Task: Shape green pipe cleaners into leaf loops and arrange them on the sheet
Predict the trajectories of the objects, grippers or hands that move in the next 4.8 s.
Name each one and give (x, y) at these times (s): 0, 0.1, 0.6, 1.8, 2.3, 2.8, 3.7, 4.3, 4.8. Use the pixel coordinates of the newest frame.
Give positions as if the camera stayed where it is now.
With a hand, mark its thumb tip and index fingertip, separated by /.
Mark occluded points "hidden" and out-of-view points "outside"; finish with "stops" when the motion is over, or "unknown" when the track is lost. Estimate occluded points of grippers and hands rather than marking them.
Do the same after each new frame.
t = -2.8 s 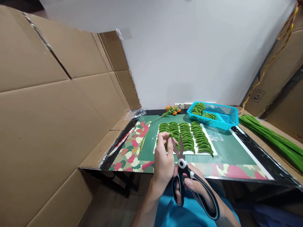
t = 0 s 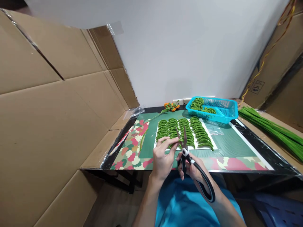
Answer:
black and white scissors: (187, 159) (187, 159) (187, 159) (188, 165) (189, 166) (188, 167) (234, 143) (228, 138) (230, 138)
short green pipe cleaner piece: (175, 143) (175, 144) (175, 147) (176, 145) (177, 146) (177, 148) (177, 154) (178, 153) (180, 153)
left hand: (177, 143)/(180, 140) (177, 143)/(180, 141) (178, 145)/(180, 146) (175, 146)/(179, 151) (179, 147)/(181, 153) (178, 147)/(181, 154) (183, 150)/(187, 150) (183, 149)/(185, 152) (185, 149)/(185, 152)
right hand: (191, 165)/(177, 159) (192, 164)/(178, 157) (188, 167)/(177, 157) (179, 171)/(179, 164) (182, 176)/(180, 164) (180, 177)/(181, 169) (238, 148)/(238, 140) (234, 139)/(240, 134) (228, 143)/(236, 134)

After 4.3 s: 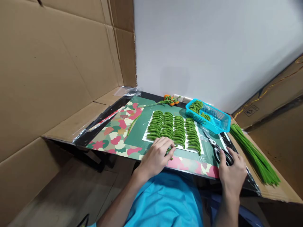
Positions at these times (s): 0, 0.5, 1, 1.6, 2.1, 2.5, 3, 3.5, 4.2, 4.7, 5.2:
black and white scissors: (216, 148) (217, 148) (230, 154) (229, 154) (221, 150) (220, 150) (218, 150) (224, 156) stops
short green pipe cleaner piece: (169, 150) (169, 150) (169, 149) (169, 149) (168, 147) (167, 147) (166, 146) (169, 149) (178, 151) stops
short green pipe cleaner piece: hidden (172, 158) (172, 156) (172, 155) (172, 154) (172, 154) (171, 153) (172, 155) (169, 153) (167, 152) (166, 153)
left hand: (175, 147)/(176, 150) (176, 148)/(175, 150) (175, 146)/(174, 150) (175, 145)/(174, 148) (174, 144)/(174, 147) (173, 144)/(176, 144) (173, 144)/(175, 141) (175, 148)/(176, 150) (176, 150)/(180, 150) (176, 151)/(178, 152) (177, 151)/(177, 153)
right hand: (222, 150)/(226, 147) (214, 152)/(222, 146) (223, 158)/(235, 154) (220, 156)/(230, 154) (217, 154)/(223, 150) (218, 153)/(221, 148) (215, 151)/(221, 146) (201, 151)/(200, 144) (182, 152)/(178, 152) (182, 154)/(178, 153) (182, 155)/(179, 153)

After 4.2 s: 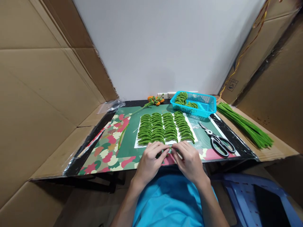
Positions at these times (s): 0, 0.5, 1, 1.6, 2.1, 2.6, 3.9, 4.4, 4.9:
short green pipe cleaner piece: (170, 149) (170, 149) (171, 150) (170, 151) (171, 152) (171, 156) (170, 151) (174, 156) (172, 151)
left hand: (168, 149)/(172, 148) (169, 150)/(170, 150) (169, 150)/(170, 151) (169, 151)/(170, 152) (169, 151)/(171, 153) (167, 152)/(171, 157) (162, 147)/(163, 151) (165, 153)/(164, 159) (164, 149)/(163, 155)
right hand: (174, 149)/(171, 150) (174, 151)/(170, 151) (175, 152)/(171, 151) (175, 152)/(171, 152) (175, 154)/(171, 153) (175, 157)/(170, 159) (179, 152)/(178, 157) (183, 157)/(181, 165) (179, 154)/(176, 151)

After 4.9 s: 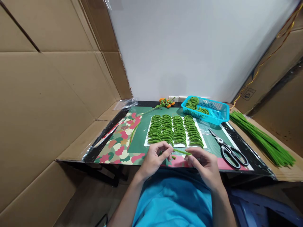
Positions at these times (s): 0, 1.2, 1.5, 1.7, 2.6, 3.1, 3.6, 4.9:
short green pipe cleaner piece: (181, 151) (190, 149) (187, 147) (186, 147) (185, 149) (186, 148) (185, 150) (184, 152)
short green pipe cleaner piece: (169, 157) (161, 153) stops
left hand: (174, 148)/(172, 154) (191, 149)/(187, 157) (189, 148)/(188, 156) (189, 148)/(188, 155) (184, 144)/(183, 152) stops
right hand: (188, 156)/(185, 152) (192, 146)/(190, 144) (190, 150)/(184, 142) (191, 152)/(183, 143) (189, 152)/(186, 150) (190, 152)/(185, 150) (189, 154)/(184, 152) (189, 153)/(184, 154)

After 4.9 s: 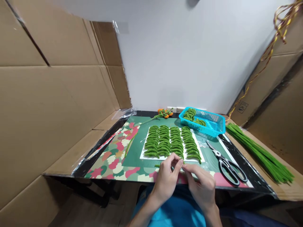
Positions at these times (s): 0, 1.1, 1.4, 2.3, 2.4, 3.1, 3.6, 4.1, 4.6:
short green pipe cleaner piece: (183, 166) (186, 159) (187, 157) (184, 159) (186, 161) stops
left hand: (183, 159)/(182, 165) (176, 151)/(176, 153) (185, 155)/(184, 157) (186, 156)/(183, 160) (186, 158)/(183, 161) (186, 160)/(185, 161) (185, 160)/(184, 160) (187, 162)/(184, 163) (186, 162)/(184, 163)
right hand: (188, 168)/(182, 169) (196, 162)/(199, 174) (194, 162)/(193, 156) (189, 165)/(186, 160) (189, 165)/(186, 162) (187, 166)/(185, 165) stops

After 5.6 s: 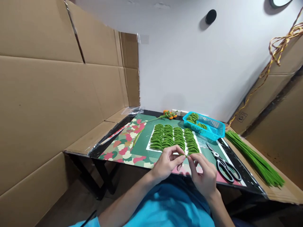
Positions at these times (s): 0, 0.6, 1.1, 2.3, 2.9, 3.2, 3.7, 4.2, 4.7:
left hand: (188, 156)/(185, 158) (185, 152)/(183, 161) (185, 157)/(184, 161) (179, 160)/(184, 167) (187, 157)/(184, 160) (187, 162)/(186, 166) (186, 162)/(185, 167) (186, 155)/(184, 160) (185, 157)/(183, 165)
right hand: (190, 159)/(187, 160) (188, 160)/(184, 159) (187, 161)/(185, 162) (184, 161)/(183, 168) (188, 158)/(187, 164) (187, 159)/(186, 166) (187, 161)/(187, 169) (187, 157)/(184, 156) (187, 160)/(185, 158)

